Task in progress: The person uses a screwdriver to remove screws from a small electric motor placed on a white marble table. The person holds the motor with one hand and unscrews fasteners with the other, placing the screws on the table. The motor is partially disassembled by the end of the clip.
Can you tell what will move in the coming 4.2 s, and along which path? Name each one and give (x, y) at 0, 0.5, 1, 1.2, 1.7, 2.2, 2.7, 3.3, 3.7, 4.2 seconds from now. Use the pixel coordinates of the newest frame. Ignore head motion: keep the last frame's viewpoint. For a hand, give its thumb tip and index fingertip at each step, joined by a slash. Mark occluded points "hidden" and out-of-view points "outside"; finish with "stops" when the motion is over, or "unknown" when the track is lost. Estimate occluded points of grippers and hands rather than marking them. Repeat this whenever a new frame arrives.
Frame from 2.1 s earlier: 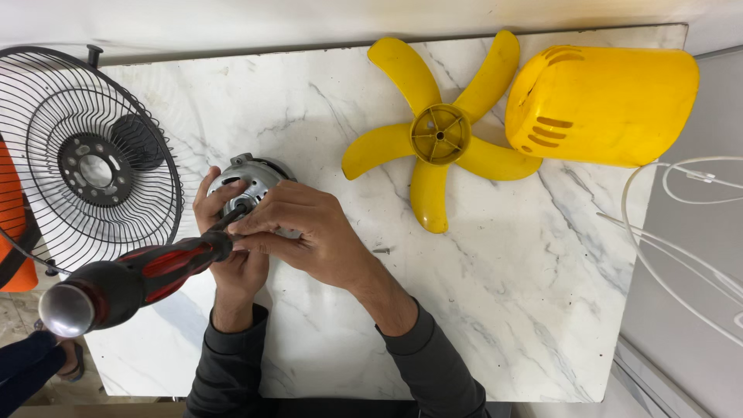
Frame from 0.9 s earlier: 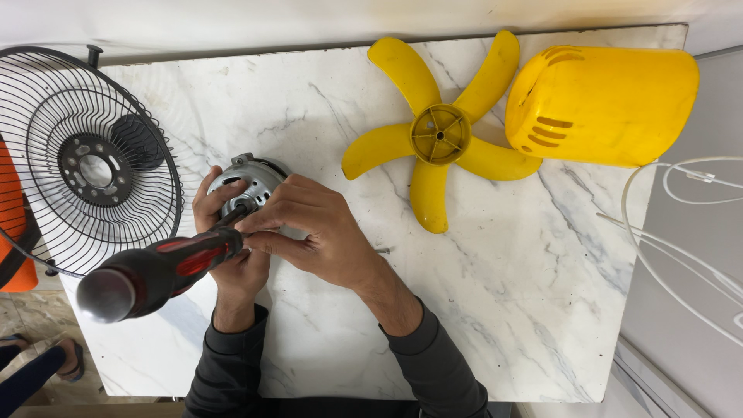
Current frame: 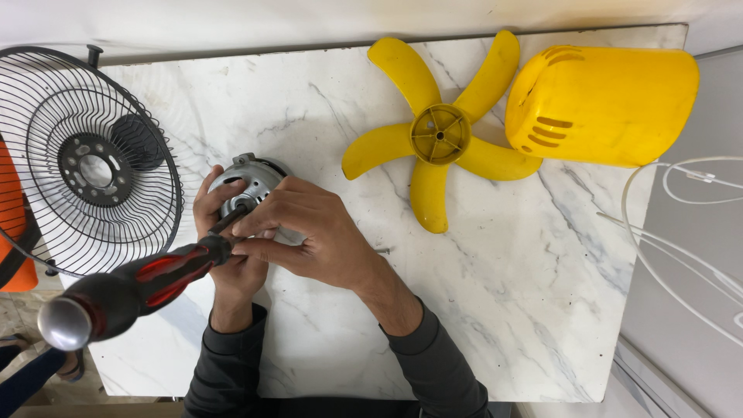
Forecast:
red and black screwdriver: (168, 276) (180, 262) (163, 282) (159, 287) (159, 282) (162, 282) (167, 290) (159, 295) (157, 267) (162, 267)

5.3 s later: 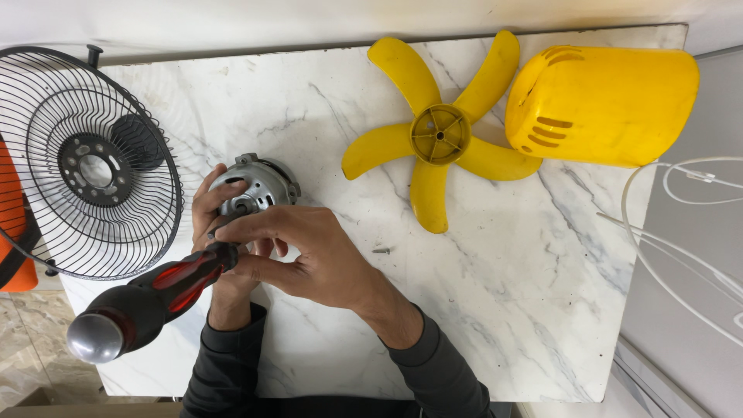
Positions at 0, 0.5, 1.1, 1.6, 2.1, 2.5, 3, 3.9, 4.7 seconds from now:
red and black screwdriver: (183, 283) (172, 299) (196, 321) (293, 156) (265, 163) (267, 163) (285, 149) stops
right hand: (231, 276)/(225, 234) (220, 298)/(221, 258) (232, 315)/(237, 276) (300, 187)/(302, 155) (276, 197)/(287, 167) (265, 209)/(283, 168) (270, 199)/(290, 160) (265, 199)/(289, 151) (267, 197)/(290, 150)

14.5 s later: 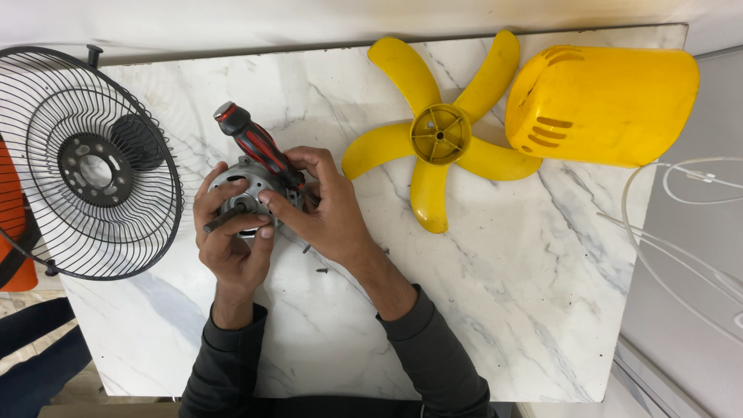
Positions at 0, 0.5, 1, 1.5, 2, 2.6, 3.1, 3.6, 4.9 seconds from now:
small silver electric motor: (251, 197) (251, 199) (254, 206) (256, 206) (257, 207) (259, 206) (264, 199) (270, 201) (270, 201)
red and black screwdriver: (266, 153) (264, 155) (267, 163) (314, 196) (359, 216) (401, 233) (378, 272) (351, 280) (323, 303)
left hand: (272, 218)/(264, 218) (270, 222)/(260, 222) (274, 230)/(265, 232) (279, 232)/(271, 229) (277, 232)/(272, 224) (285, 230)/(274, 223) (302, 221)/(278, 213) (302, 226)/(287, 215) (302, 231)/(287, 219)
right hand: (265, 199)/(286, 158) (264, 202)/(287, 159) (267, 223)/(288, 165) (311, 226)/(332, 190) (333, 250)/(361, 211) (364, 249)/(386, 205) (337, 266)/(364, 234) (311, 272)/(336, 235) (309, 282)/(310, 258)

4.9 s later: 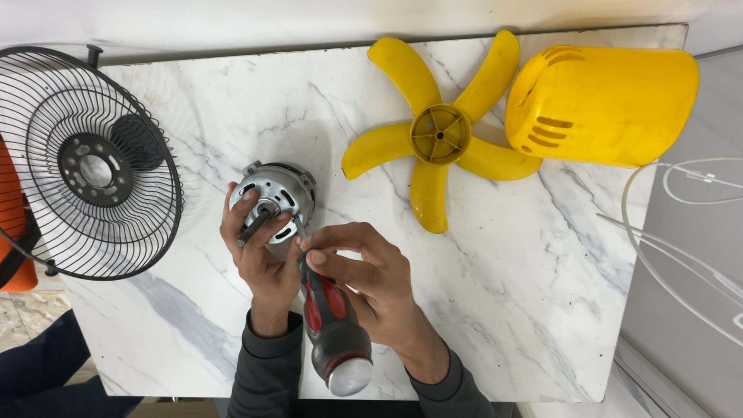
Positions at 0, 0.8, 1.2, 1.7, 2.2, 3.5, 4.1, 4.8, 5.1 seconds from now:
red and black screwdriver: (325, 302) (313, 314) (307, 316) (320, 309) (360, 252) (319, 188) (320, 182) stops
left hand: (303, 230)/(288, 219) (310, 230)/(289, 215) (310, 221)/(294, 204) (294, 222)/(284, 201) (270, 232)/(273, 227) (270, 236)/(271, 229) (275, 237)/(272, 235) (280, 237)/(272, 238) (284, 238)/(263, 236)
right hand: (311, 281)/(312, 257) (313, 282)/(300, 266) (307, 280)/(298, 253) (303, 282)/(312, 257) (330, 261)/(353, 231) (339, 223)/(343, 204) (325, 232)/(321, 221) (296, 256)/(281, 235) (306, 250)/(290, 229)

